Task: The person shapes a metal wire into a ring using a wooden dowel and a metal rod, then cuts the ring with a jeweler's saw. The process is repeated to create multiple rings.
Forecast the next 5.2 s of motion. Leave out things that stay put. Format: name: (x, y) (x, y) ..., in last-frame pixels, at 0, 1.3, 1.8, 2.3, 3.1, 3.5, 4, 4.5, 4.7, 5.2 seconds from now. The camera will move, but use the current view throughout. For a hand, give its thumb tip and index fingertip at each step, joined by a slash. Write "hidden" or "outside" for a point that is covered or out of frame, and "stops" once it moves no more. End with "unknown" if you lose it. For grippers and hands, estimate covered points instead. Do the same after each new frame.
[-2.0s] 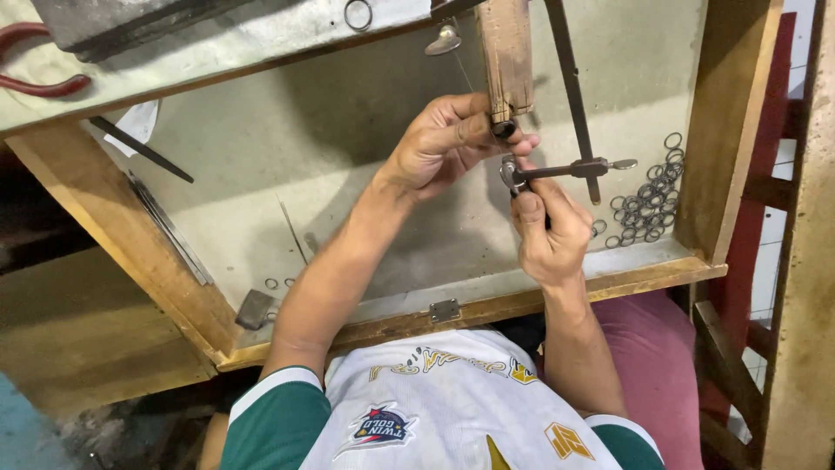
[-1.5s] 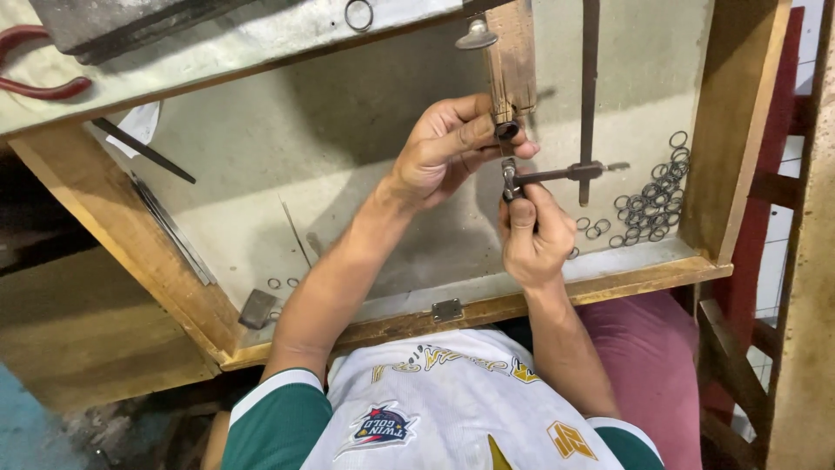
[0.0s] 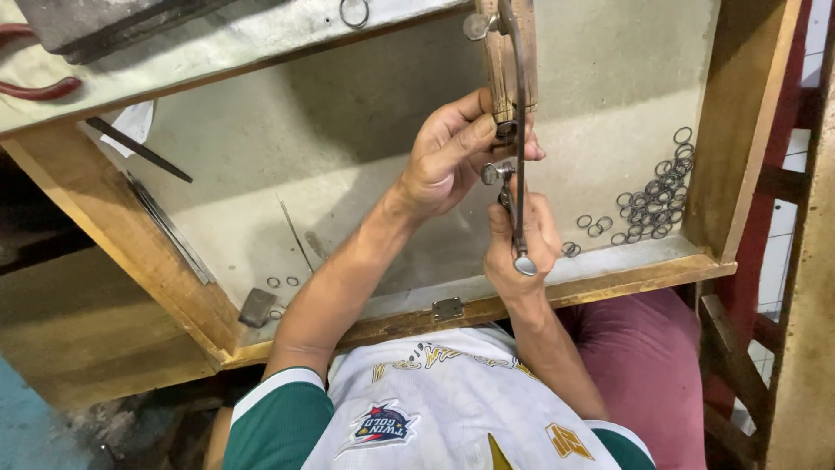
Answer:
jeweler's saw: (519, 144) (523, 146) (520, 148) (518, 138) (524, 174) (524, 172) (523, 172) (523, 165) (523, 135) (523, 170)
right hand: (499, 203)/(514, 177) (502, 223)/(523, 187) (502, 226)/(522, 190) (503, 211)/(523, 172) (504, 242)/(520, 209) (506, 243)/(522, 209) (505, 236)/(512, 211) (505, 224)/(508, 203) (503, 208)/(506, 192) (508, 230)/(512, 204)

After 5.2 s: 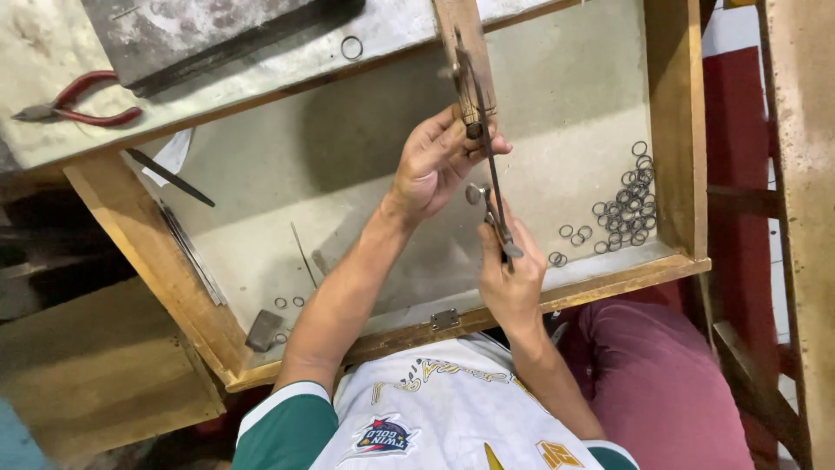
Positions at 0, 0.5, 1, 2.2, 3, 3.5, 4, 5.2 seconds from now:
jeweler's saw: (492, 167) (497, 175) (488, 150) (522, 183) (567, 202) (566, 204) (565, 205) (618, 218)
small coil of wire rings: (474, 131) (477, 132) (473, 132) (490, 208) (471, 252) (472, 245) (456, 260) (459, 270)
left hand: (460, 120)/(480, 119) (461, 119)/(481, 117) (459, 120)/(479, 118) (468, 205)/(459, 195) (461, 257)/(466, 240) (462, 253)/(465, 238) (447, 266)/(451, 259) (443, 278)/(453, 274)
right hand: (484, 220)/(486, 197) (487, 224)/(490, 201) (482, 205)/(481, 186) (493, 256)/(503, 226) (495, 281)/(495, 239) (496, 281)/(493, 240) (486, 289)/(493, 255) (477, 300)/(493, 256)

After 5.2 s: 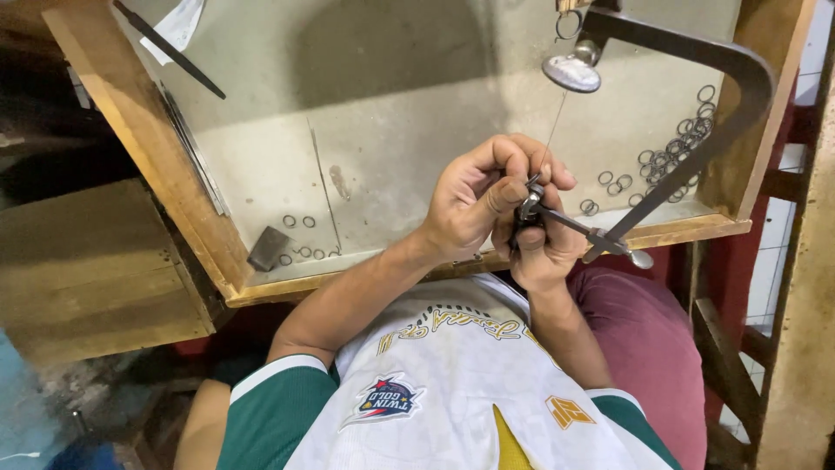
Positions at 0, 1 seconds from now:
jeweler's saw: (705, 150) (656, 133)
left hand: (518, 187)/(520, 189) (510, 171)/(509, 179)

